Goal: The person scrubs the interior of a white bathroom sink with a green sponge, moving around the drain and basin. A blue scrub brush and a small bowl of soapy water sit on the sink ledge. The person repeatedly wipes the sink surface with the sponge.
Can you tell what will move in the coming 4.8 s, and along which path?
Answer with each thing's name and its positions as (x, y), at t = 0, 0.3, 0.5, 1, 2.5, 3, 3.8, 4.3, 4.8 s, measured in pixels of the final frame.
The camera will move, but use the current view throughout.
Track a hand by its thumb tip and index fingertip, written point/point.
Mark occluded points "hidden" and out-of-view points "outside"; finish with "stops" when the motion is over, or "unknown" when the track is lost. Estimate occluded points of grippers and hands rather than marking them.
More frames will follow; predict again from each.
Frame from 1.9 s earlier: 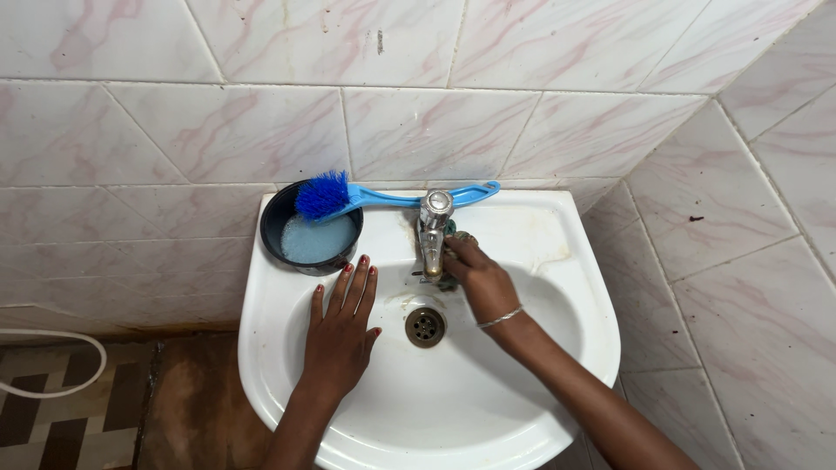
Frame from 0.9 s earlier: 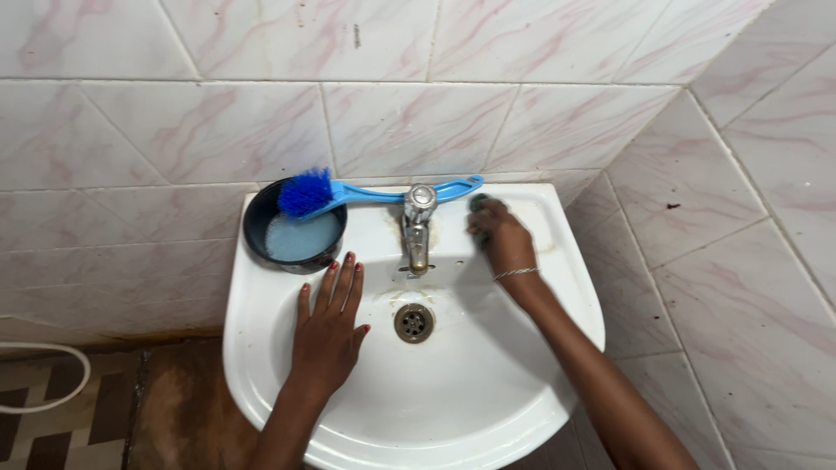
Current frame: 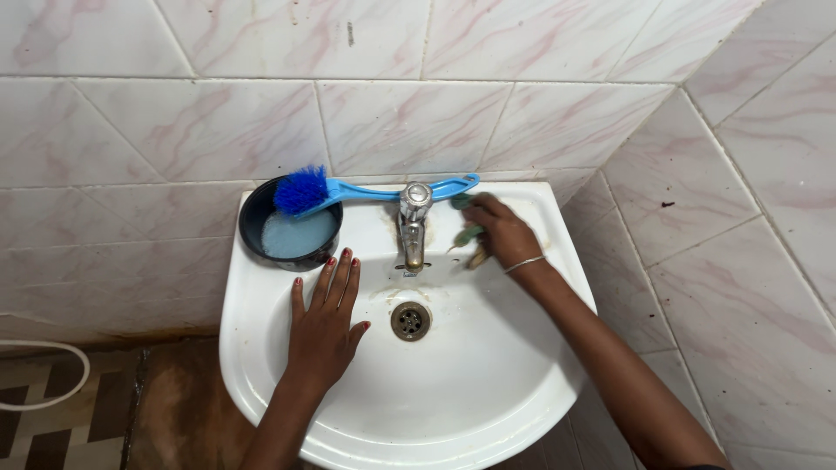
green scouring sponge: (469, 227) (523, 238) (545, 284) (477, 239) (429, 351) (344, 316) (357, 312) (312, 306) (440, 272)
left hand: (368, 326)/(357, 259) (367, 327)/(357, 260) (365, 327)/(355, 259) (366, 329)/(354, 259) (330, 326)/(311, 277) (321, 319)/(291, 272) (327, 316)/(291, 274) (306, 306)/(280, 270) (330, 314)/(292, 270)
right hand: (481, 233)/(468, 211) (535, 250)/(527, 229) (560, 296)/(546, 263) (488, 262)/(471, 235) (441, 386)/(426, 374) (355, 350)/(336, 327) (365, 340)/(347, 318) (301, 335)/(288, 317) (420, 274)/(453, 261)

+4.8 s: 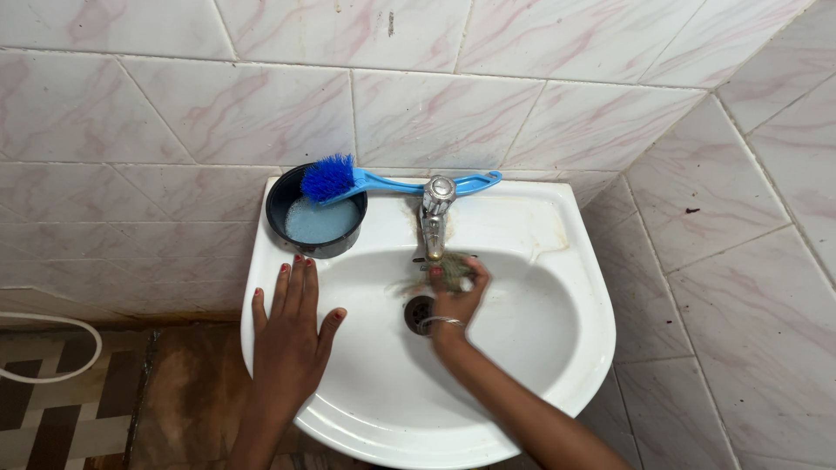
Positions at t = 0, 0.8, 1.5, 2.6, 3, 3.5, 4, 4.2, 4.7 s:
green scouring sponge: (452, 272) (407, 379) (404, 373) (485, 335) (469, 386) (362, 384) (426, 374) (405, 379) hidden
left hand: (343, 310)/(306, 264) (348, 314)/(307, 265) (347, 318)/(307, 267) (354, 333)/(339, 273) (356, 330)/(339, 274) (357, 324)/(338, 270) (357, 322)/(334, 266) (358, 324)/(338, 267) (364, 329)/(344, 272)
right hand: (432, 273)/(465, 260) (405, 382)/(415, 381) (410, 393)/(408, 378) (465, 375)/(480, 339) (455, 412)/(469, 403) (361, 407)/(364, 384) (409, 392)/(428, 387) (393, 399)/(406, 384) (440, 395)/(458, 392)

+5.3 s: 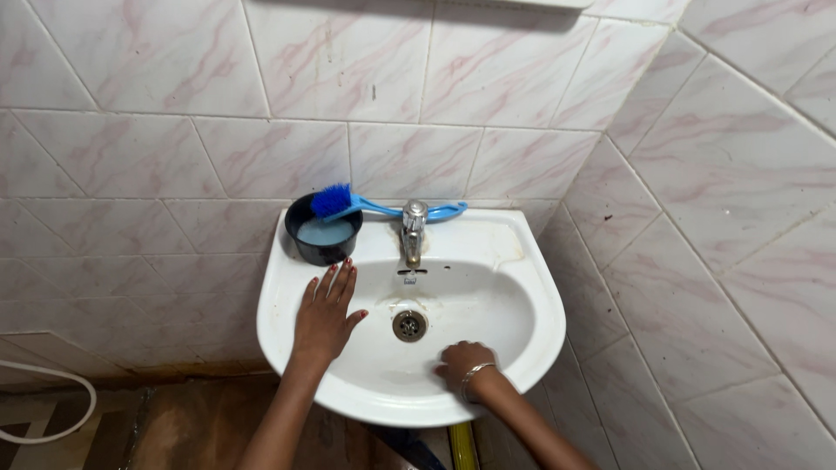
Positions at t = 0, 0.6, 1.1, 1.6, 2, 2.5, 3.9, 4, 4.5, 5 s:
green scouring sponge: hidden (479, 364) (384, 384) (516, 329) (356, 368) (440, 370) (511, 261) (513, 267) (530, 230) (466, 235)
right hand: (429, 372)/(449, 382) (463, 386)/(460, 369) (380, 410)/(375, 388) (514, 346)/(509, 336) (351, 393)/(346, 375) (433, 373)/(440, 381) (499, 276)/(509, 246) (504, 284)/(508, 252) (525, 242)/(527, 221) (460, 252)/(467, 233)

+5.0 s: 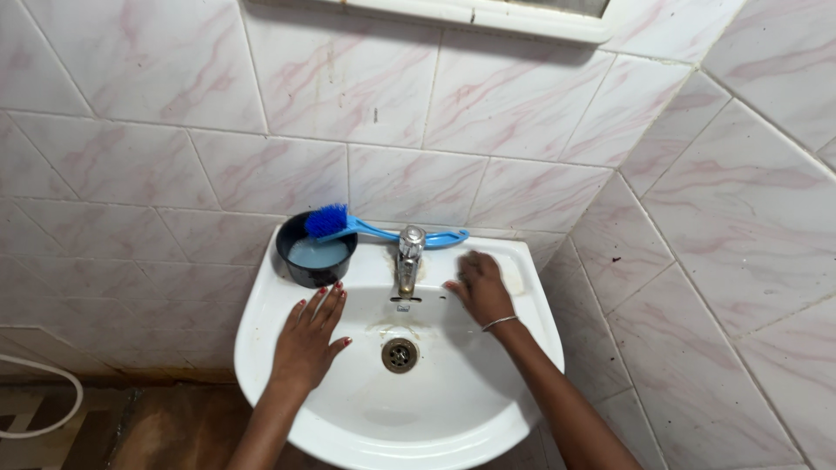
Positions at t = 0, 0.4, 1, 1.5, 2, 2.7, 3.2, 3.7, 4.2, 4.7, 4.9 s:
green scouring sponge: (465, 266) (496, 271) (486, 265) (459, 260) (509, 282) (441, 262) (509, 285) (517, 280) (499, 307) (489, 297) (511, 271)
left hand: (351, 341)/(342, 294) (350, 340)/(343, 293) (365, 332)/(352, 282) (385, 319)/(371, 271) stops
right hand: (457, 284)/(466, 264) (487, 273)/(492, 261) (478, 279)/(488, 261) (443, 273)/(453, 262) (495, 298)/(506, 284) (435, 277)/(439, 263) (500, 300)/(508, 288) (509, 292)/(512, 280) (505, 321)/(494, 296) (499, 305)/(487, 283) (513, 285)/(506, 263)

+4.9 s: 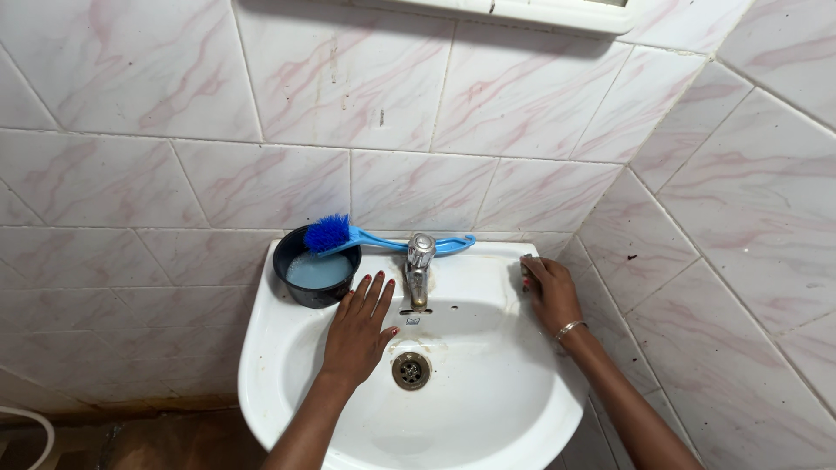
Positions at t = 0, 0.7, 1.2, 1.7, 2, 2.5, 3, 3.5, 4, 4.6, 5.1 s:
green scouring sponge: (526, 272) (507, 269) (540, 302) (507, 296) (511, 319) (523, 254) (566, 381) (510, 284) (512, 269) (509, 280) (528, 325)
right hand: (530, 286)/(520, 264) (500, 275)/(493, 263) (543, 313)/(538, 299) (512, 302)/(501, 287) (528, 336)/(503, 317) (518, 268)/(514, 246) (565, 395)/(557, 362) (515, 288)/(507, 271) (518, 276)/(508, 254) (512, 285)/(502, 265) (530, 345)/(519, 323)

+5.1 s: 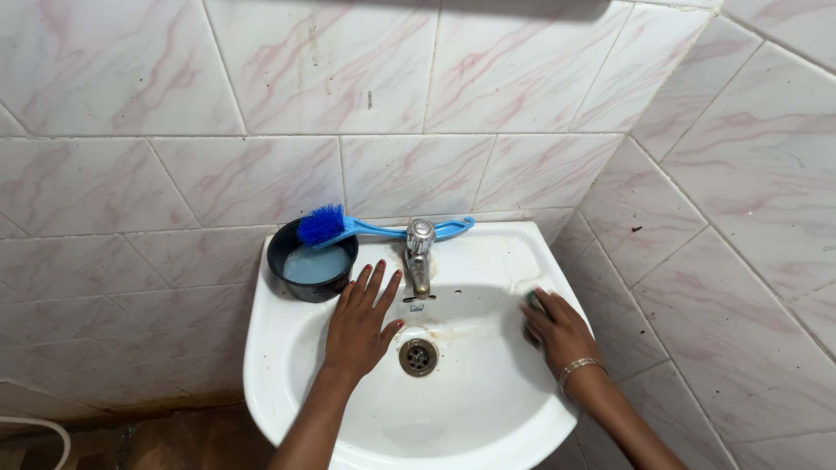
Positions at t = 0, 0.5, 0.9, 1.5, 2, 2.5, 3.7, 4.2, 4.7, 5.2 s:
green scouring sponge: (533, 305) (533, 284) (547, 299) (438, 271) (530, 287) (554, 298) (465, 271) (511, 277) (508, 244) (515, 305)
right hand: (535, 325)/(523, 303) (541, 278)/(527, 256) (541, 316)/(538, 278) (451, 284)/(443, 260) (534, 287)/(524, 272) (549, 312)/(551, 288) (457, 290)/(458, 250) (503, 296)/(502, 258) (516, 252)/(505, 231) (532, 315)/(510, 301)

